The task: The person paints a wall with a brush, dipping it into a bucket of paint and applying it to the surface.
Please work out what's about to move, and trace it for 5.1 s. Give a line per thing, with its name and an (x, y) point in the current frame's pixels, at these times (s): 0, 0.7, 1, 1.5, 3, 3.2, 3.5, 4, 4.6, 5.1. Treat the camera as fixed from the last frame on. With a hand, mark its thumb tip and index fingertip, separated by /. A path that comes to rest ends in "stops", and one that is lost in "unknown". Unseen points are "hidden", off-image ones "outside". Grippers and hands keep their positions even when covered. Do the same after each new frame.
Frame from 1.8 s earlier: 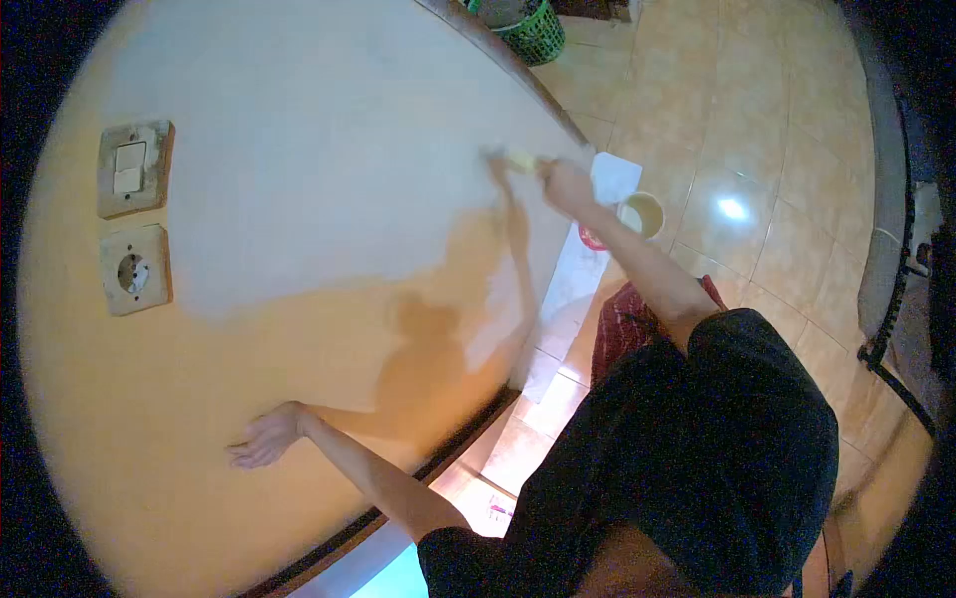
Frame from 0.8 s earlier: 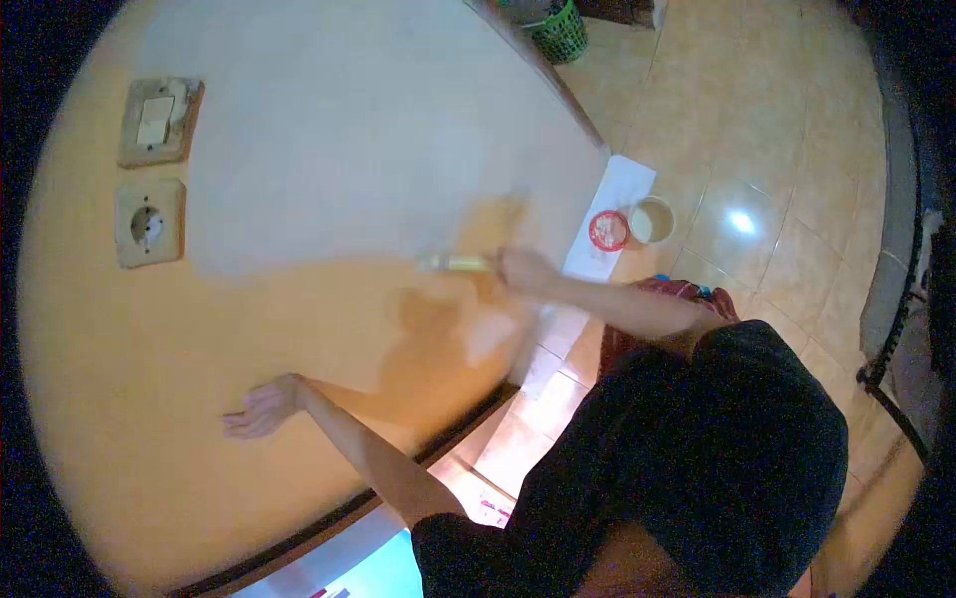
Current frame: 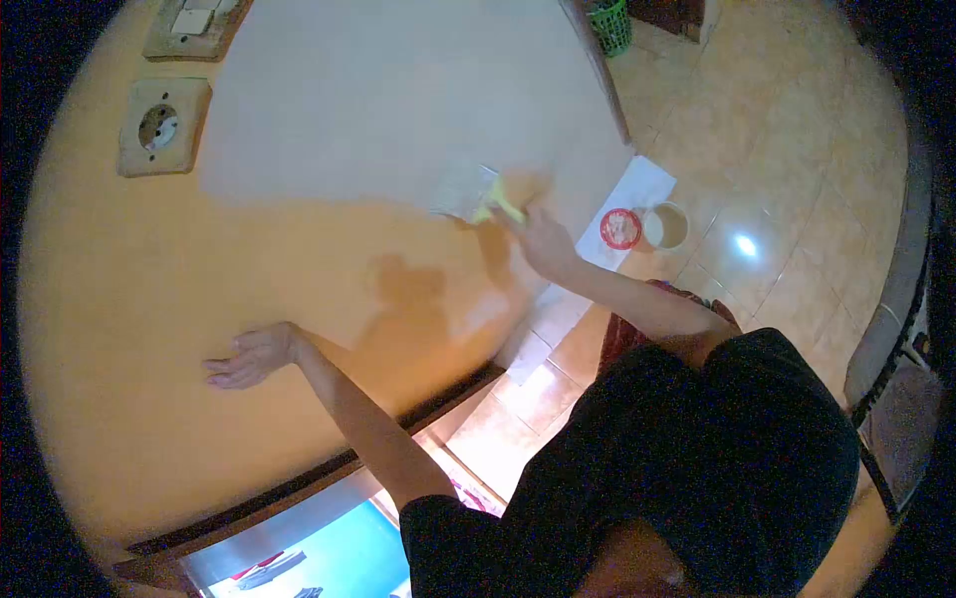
paintbrush with yellow-green handle: (491, 200) (529, 133) (542, 91) (596, 156) (552, 77) outside (541, 47) (579, 109) (559, 34) (601, 100)
left hand: (227, 340)/(206, 364) (231, 344)/(209, 368) (232, 348)/(210, 372) (233, 353)/(213, 378) (235, 357)/(212, 383) (235, 360)/(211, 380) stops
right hand: (527, 237)/(494, 205) (548, 149)/(540, 149) (570, 100)/(557, 92) (599, 174)/(603, 176) (573, 85)/(574, 88) outside (569, 66)/(560, 59) (586, 118)/(593, 128) (582, 59)/(574, 51) (608, 114)/(615, 121)

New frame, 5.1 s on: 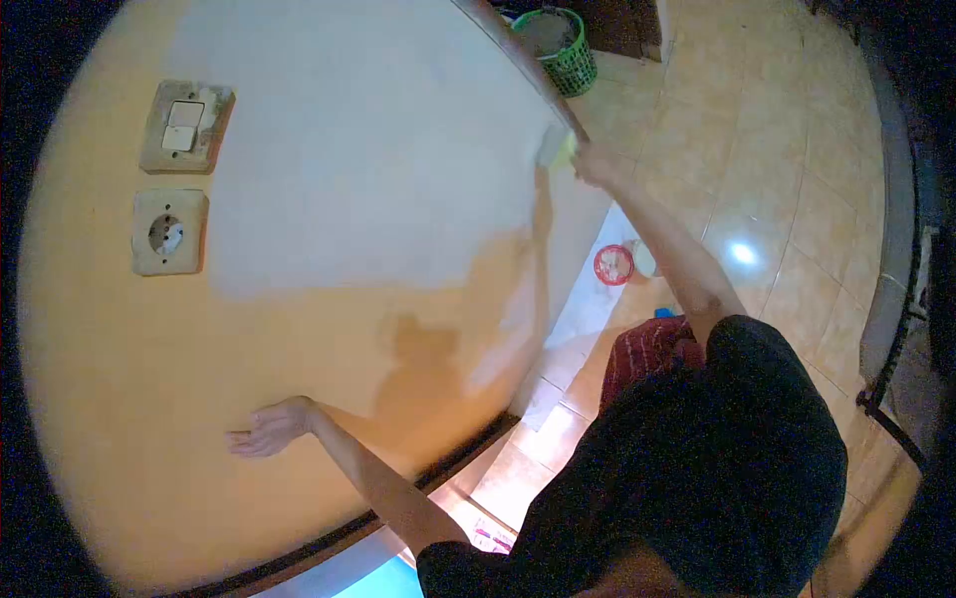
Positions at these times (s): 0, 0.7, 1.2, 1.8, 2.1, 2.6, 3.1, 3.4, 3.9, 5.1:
paintbrush with yellow-green handle: (563, 148) (484, 65) (546, 173) (524, 157) (538, 177) (531, 163) (531, 166) (548, 156) (520, 226) (471, 266)
left hand: (250, 416)/(228, 434) (247, 418)/(229, 437) (249, 416)/(231, 434) (249, 413)/(229, 431) (247, 414)/(228, 429) (247, 412)/(228, 430) (248, 414)/(228, 433) (246, 410)/(227, 427) (245, 417)/(228, 447) (244, 388)/(224, 408)
right hand: (571, 160)/(579, 166) (516, 79)/(512, 86) (555, 186)/(562, 189) (538, 168)/(535, 158) (554, 194)/(550, 184) (563, 187)/(562, 173) (566, 183)/(552, 170) (570, 174)/(564, 160) (553, 240)/(539, 229) (515, 261)/(497, 248)

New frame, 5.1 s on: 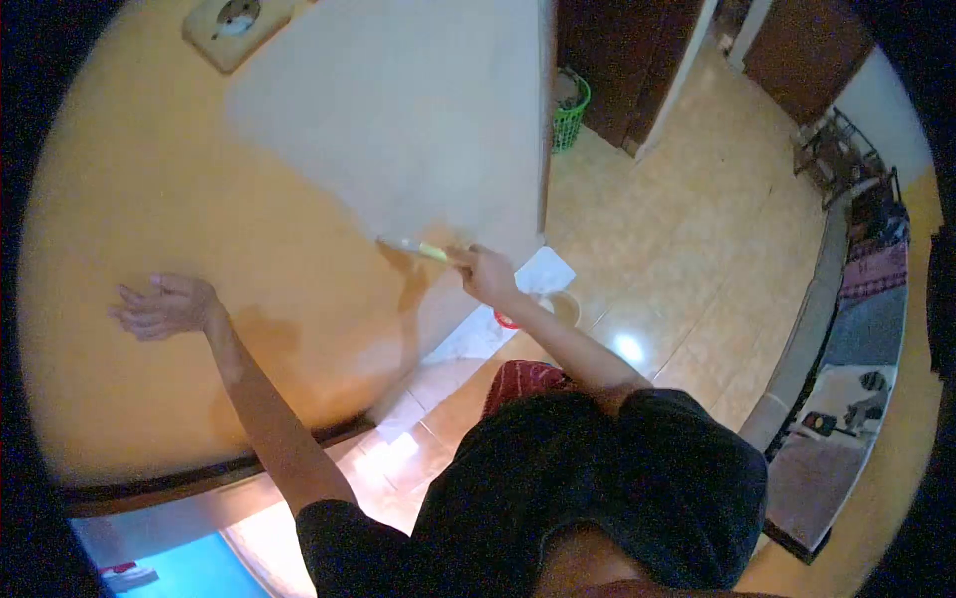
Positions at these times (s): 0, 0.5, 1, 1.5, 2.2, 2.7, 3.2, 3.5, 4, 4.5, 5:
paintbrush with yellow-green handle: (427, 251) (512, 151) (464, 234) (457, 197) (488, 272) (447, 200) (442, 263) (482, 287) (431, 177) (487, 291) (507, 120)
left hand: (154, 269)/(120, 285) (164, 275)/(130, 287) (156, 275)/(122, 290) (161, 272)/(126, 286) (160, 309)/(123, 325) unknown
right hand: (470, 263)/(459, 245) (531, 200)/(530, 167) (489, 272)/(473, 238) (464, 218)/(459, 218) (491, 287)/(490, 282) (457, 225)/(448, 215) (452, 284)/(449, 271) (476, 297)/(477, 305) (462, 228)/(449, 207) (484, 301)/(482, 301) (532, 161)/(510, 157)

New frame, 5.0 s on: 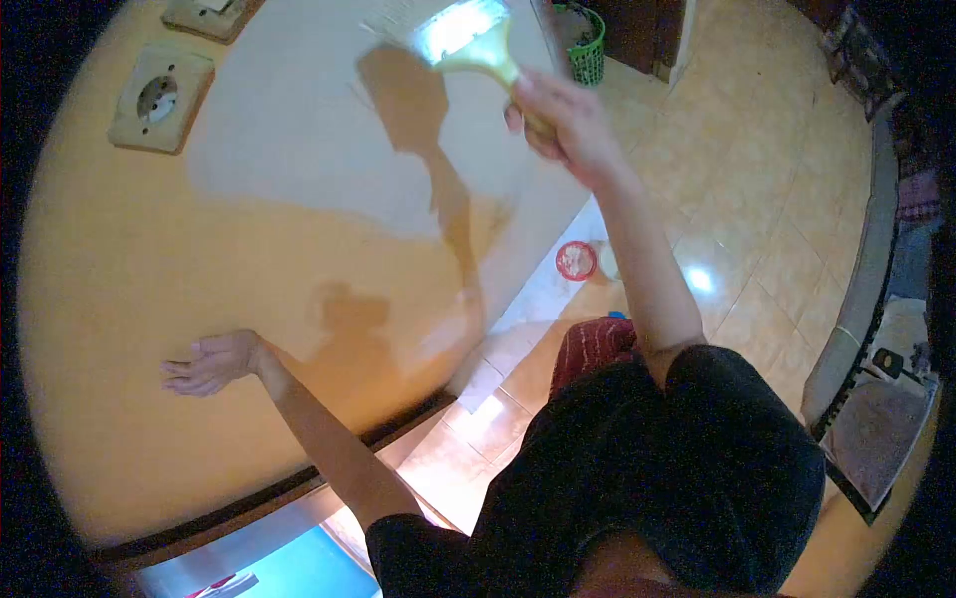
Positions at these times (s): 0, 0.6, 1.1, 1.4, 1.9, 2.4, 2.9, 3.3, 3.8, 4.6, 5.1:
paintbrush with yellow-green handle: (478, 48) (568, 203) outside (456, 31) (506, 155) (379, 20) (510, 186) (428, 127) (479, 174) (540, 88) (639, 254)
right hand: (520, 83)/(499, 87) (575, 210)/(578, 214) outside (491, 50)/(482, 53) (520, 173)/(519, 176) (422, 52)/(414, 61) (523, 199)/(520, 197) (443, 158)/(444, 168) (501, 193)/(492, 181) (568, 116)/(558, 124) (638, 266)/(637, 269)

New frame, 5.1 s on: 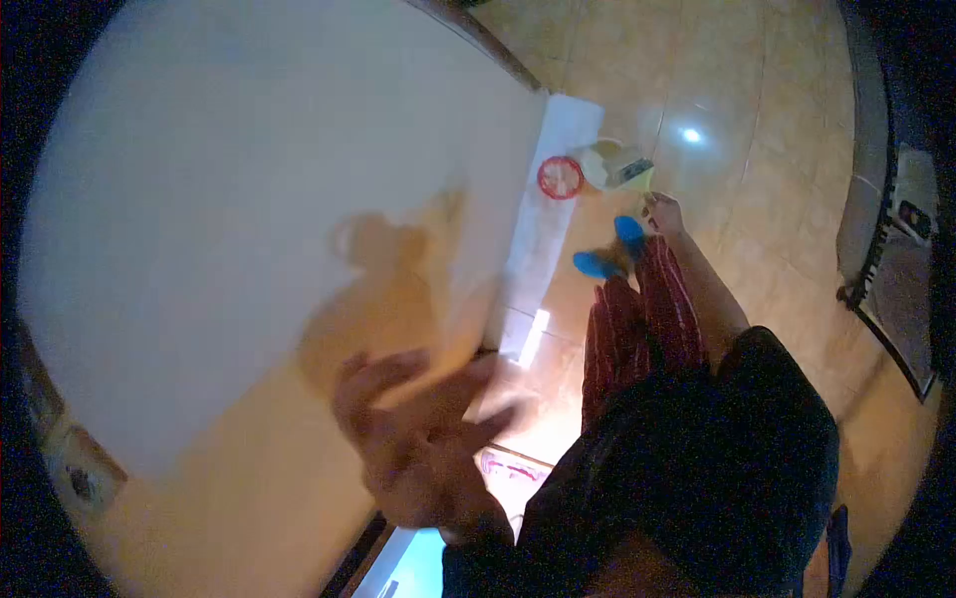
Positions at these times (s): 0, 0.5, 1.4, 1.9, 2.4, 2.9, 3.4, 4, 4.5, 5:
paintbrush with yellow-green handle: (639, 179) (624, 171) (609, 161) (611, 164) (612, 171) (543, 188) (473, 221) (457, 232) (481, 220) (488, 191)
left hand: (500, 439)/(462, 406) (531, 259)/(514, 246) (612, 354)/(581, 336) (607, 358)/(585, 335) (608, 351)/(598, 337) (569, 349)/(564, 343) (583, 430)/(579, 424) (578, 452)/(575, 447) stops
right hand: (644, 195)/(642, 195) (627, 181)/(632, 179) (604, 168)/(611, 164) (612, 173)/(617, 173) (622, 181)/(623, 171) (561, 206)/(558, 194) (492, 230)/(492, 224) (481, 247)/(481, 240) (501, 235)/(509, 229) (505, 200)/(507, 194)

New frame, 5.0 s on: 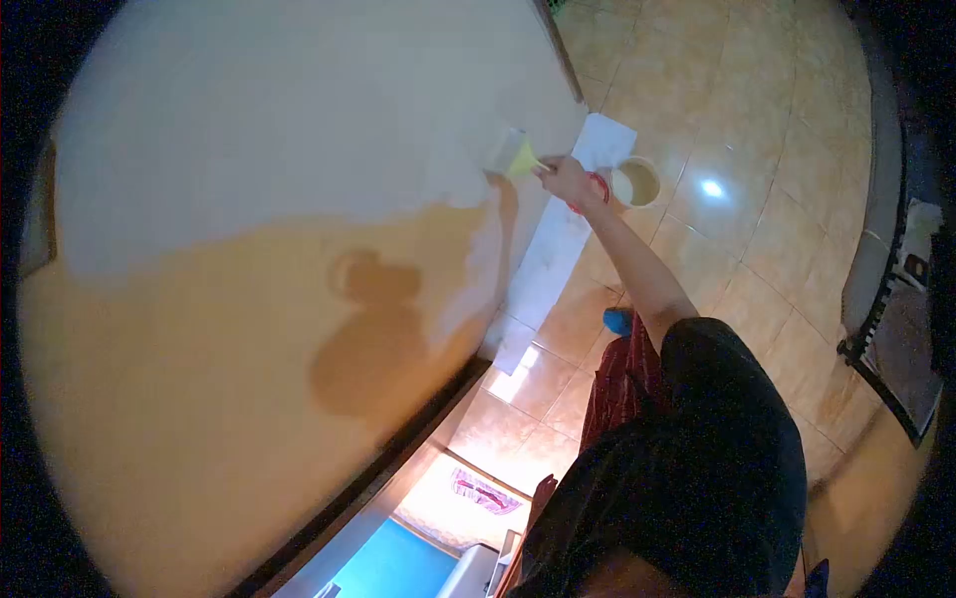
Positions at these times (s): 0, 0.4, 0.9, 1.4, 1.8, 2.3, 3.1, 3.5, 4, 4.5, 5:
paintbrush with yellow-green handle: (521, 158) (520, 146) (536, 160) (491, 175) (531, 168) (486, 181) (493, 134) (499, 122) (532, 162) (486, 78) (558, 183)
left hand: (560, 474)/(556, 469) (560, 473)/(556, 467) (479, 443)/(457, 439) (303, 378)/(268, 403) (296, 383)/(299, 390) (298, 379)/(301, 385) (304, 348)/(309, 376) (301, 358)/(308, 384) (296, 367)/(306, 382) (297, 358)/(307, 376) (296, 385)/(307, 379)
right hand: (536, 170)/(539, 167) (538, 161)/(546, 164) (548, 172)/(550, 168) (517, 192)/(517, 180) (547, 181)/(548, 177) (514, 202)/(515, 189) (509, 150)/(517, 147) (513, 134)/(511, 136) (538, 174)/(546, 178) (515, 99)/(507, 97) (561, 190)/(567, 190)

